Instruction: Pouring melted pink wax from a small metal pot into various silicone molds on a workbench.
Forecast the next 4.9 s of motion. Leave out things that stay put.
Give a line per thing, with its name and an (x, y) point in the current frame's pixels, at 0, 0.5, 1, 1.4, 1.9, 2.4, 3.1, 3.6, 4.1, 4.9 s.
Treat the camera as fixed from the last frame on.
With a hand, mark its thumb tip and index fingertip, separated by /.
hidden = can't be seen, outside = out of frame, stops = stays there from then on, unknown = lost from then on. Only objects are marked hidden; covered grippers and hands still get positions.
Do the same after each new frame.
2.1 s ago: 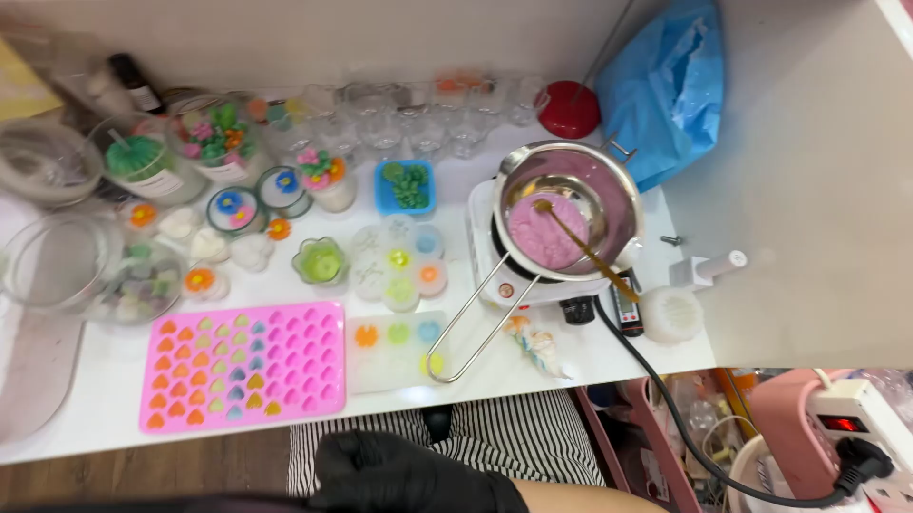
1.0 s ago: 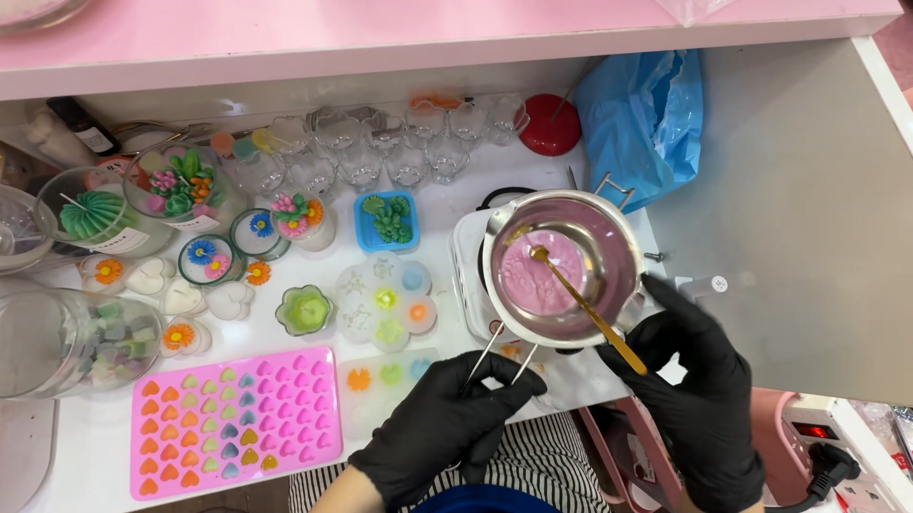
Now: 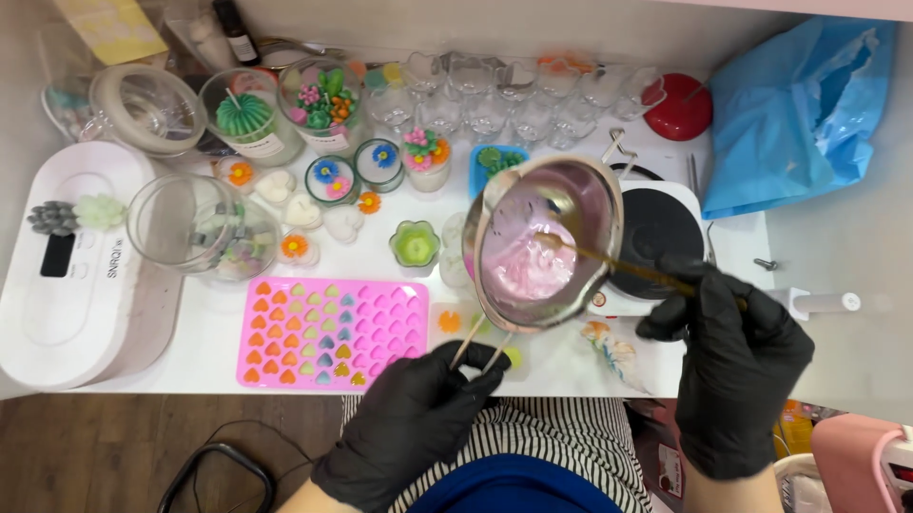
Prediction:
small steel melting pot with wire handle: (546, 244) (480, 162) (482, 155) (482, 147) (487, 140) (477, 138) (403, 175) (256, 236) (273, 239) (332, 233)
long gold spoon: (635, 269) (565, 199) (555, 188) (555, 183) (559, 173) (565, 188) (469, 230) (341, 276) (363, 278) (410, 269)
translucent flower-shaped silicone mold: (456, 254) (456, 254) (456, 254) (456, 254) (456, 254) (456, 254) (456, 254) (456, 254) (456, 254) (493, 243)
left hand: (491, 388)/(499, 370) (423, 302)/(423, 292) (402, 271)/(397, 268) (406, 253)/(393, 255) (404, 244)/(389, 242) (402, 253)/(390, 256) (347, 321)/(354, 329) (239, 412)/(252, 413) (264, 424)/(269, 420) (318, 398)/(320, 402)
right hand: (707, 280)/(684, 267) (619, 193)/(596, 192) (608, 182)/(592, 179) (598, 177)/(574, 177) (608, 176)/(592, 172) (592, 217)/(589, 197) (492, 284)/(483, 251) (418, 281)/(419, 219) (422, 254)/(426, 194) (465, 277)/(497, 216)

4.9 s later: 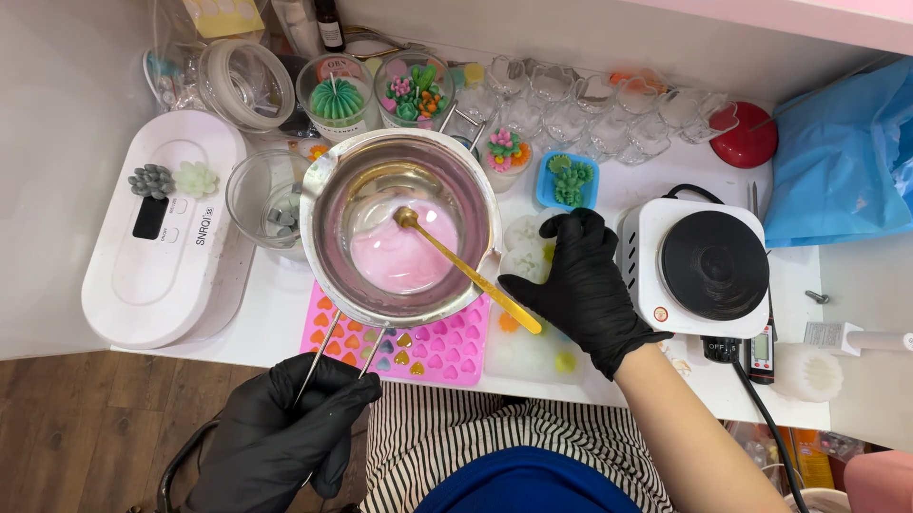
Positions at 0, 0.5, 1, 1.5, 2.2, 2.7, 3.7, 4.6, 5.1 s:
small steel melting pot with wire handle: (401, 228) (403, 228) (400, 227) (386, 226) (389, 231) (390, 232) (390, 230) (444, 202) (457, 203)
long gold spoon: (469, 272) (471, 270) (467, 269) (456, 266) (459, 271) (461, 272) (459, 269) (504, 245) (508, 243)
translucent flower-shaped silicone mold: (544, 256) (537, 251) (527, 251) (529, 252) (529, 252) (530, 254) (523, 249) (548, 248) (566, 266)
left hand: (365, 388)/(363, 393) (368, 389)/(369, 393) (368, 388)/(370, 391) (359, 389)/(360, 393) (366, 386)/(363, 396) (365, 390)/(362, 395) (365, 389)/(364, 387) (410, 362)/(408, 362) (428, 350)/(425, 357)
right hand: (508, 287)/(548, 231) (508, 292)/(543, 216) (508, 299)/(516, 211) (555, 252)/(549, 201) (574, 221)/(579, 212) (516, 242)/(559, 244) (504, 288)/(518, 215) (537, 291)/(547, 215) (552, 307)/(559, 221)

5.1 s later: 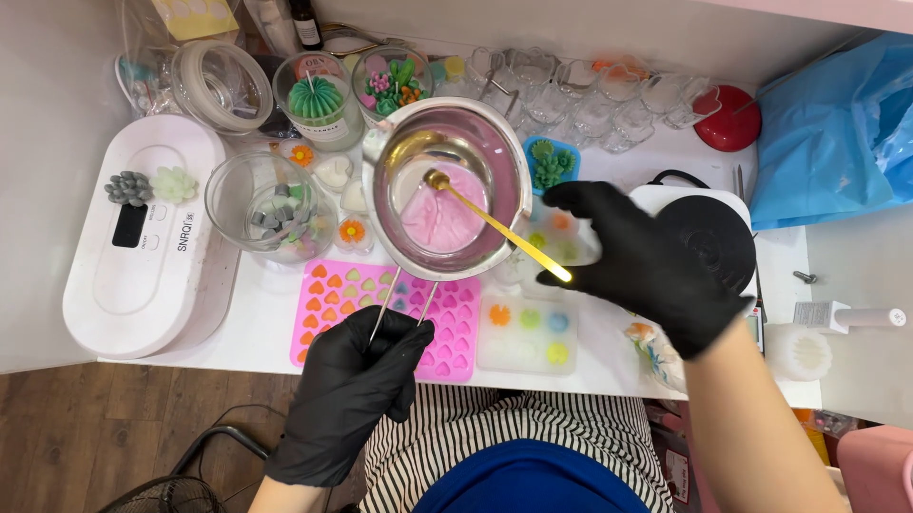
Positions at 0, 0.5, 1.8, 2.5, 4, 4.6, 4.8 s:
small steel melting pot with wire handle: (447, 188) (496, 206) (516, 214) stops
long gold spoon: (499, 227) (555, 232) (610, 232) stops
left hand: (423, 336)/(420, 344) (461, 345)/(457, 346) (459, 321)/(445, 318) stops
right hand: (546, 289)/(551, 203) (599, 272)/(603, 237) (708, 255)/(672, 238) (681, 262)/(669, 241) stops

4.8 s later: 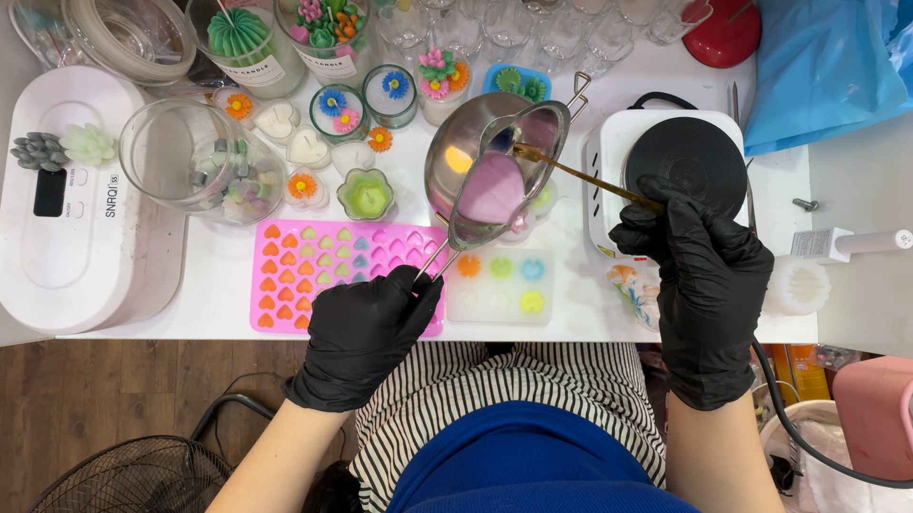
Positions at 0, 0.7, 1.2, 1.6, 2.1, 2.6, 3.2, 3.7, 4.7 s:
small steel melting pot with wire handle: (496, 170) (500, 168) (500, 166) (485, 152) (480, 133) (489, 156) (490, 159) (480, 147) (478, 148)
long gold spoon: (596, 181) (598, 182) (596, 184) (594, 180) (607, 173) (585, 201) (568, 222) (597, 245) (603, 230)
right hand: (676, 212)/(667, 189) (677, 212)/(662, 189) (674, 213)/(661, 190) (674, 209)/(662, 188) (716, 201)/(689, 182) (657, 219)/(644, 197) (641, 245)/(611, 226) (671, 275)/(646, 251) (687, 264)/(659, 243)

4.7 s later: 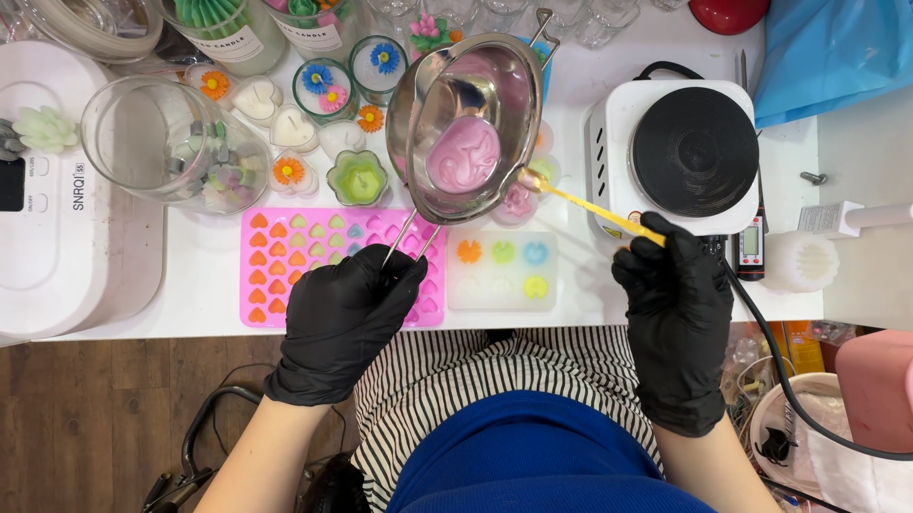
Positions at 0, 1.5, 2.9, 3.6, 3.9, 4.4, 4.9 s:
small steel melting pot with wire handle: (465, 128) (462, 123) (488, 130) (439, 122) (433, 115) (430, 121) (442, 144)
long gold spoon: (599, 211) (593, 228) (579, 187) (601, 219) (600, 226) (602, 230) (611, 212)
left hand: (421, 274)/(402, 271) (417, 275)/(401, 270) (436, 284)/(419, 281) (413, 281)/(402, 284) (406, 288)/(402, 282) (405, 293)/(402, 286) (413, 305)/(408, 299)
right hand: (687, 243)/(657, 223) (662, 255)/(639, 236) (651, 206)/(627, 183) (686, 242)/(653, 223) (673, 251)/(645, 232) (671, 260)/(648, 235) (705, 244)/(676, 224)

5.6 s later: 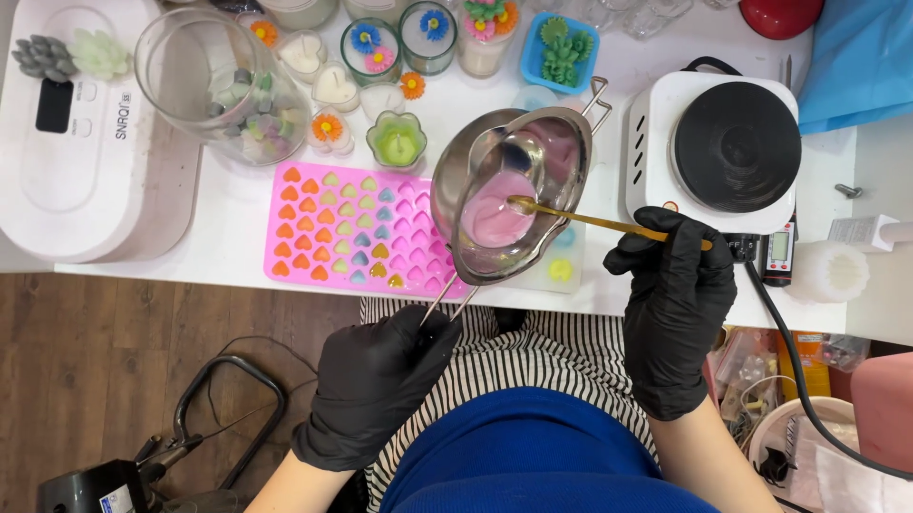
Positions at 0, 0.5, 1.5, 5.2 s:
small steel melting pot with wire handle: (512, 195) (505, 226) (458, 205) (470, 213)
long gold spoon: (611, 224) (583, 265) (609, 285) (520, 262)
left hand: (454, 333)/(439, 320) (452, 367)/(437, 355) (421, 358)/(411, 341) (430, 369)/(430, 356)
right hand: (692, 232)/(658, 221) (657, 272)/(627, 259) (681, 307)/(655, 290) (615, 336)/(689, 267)

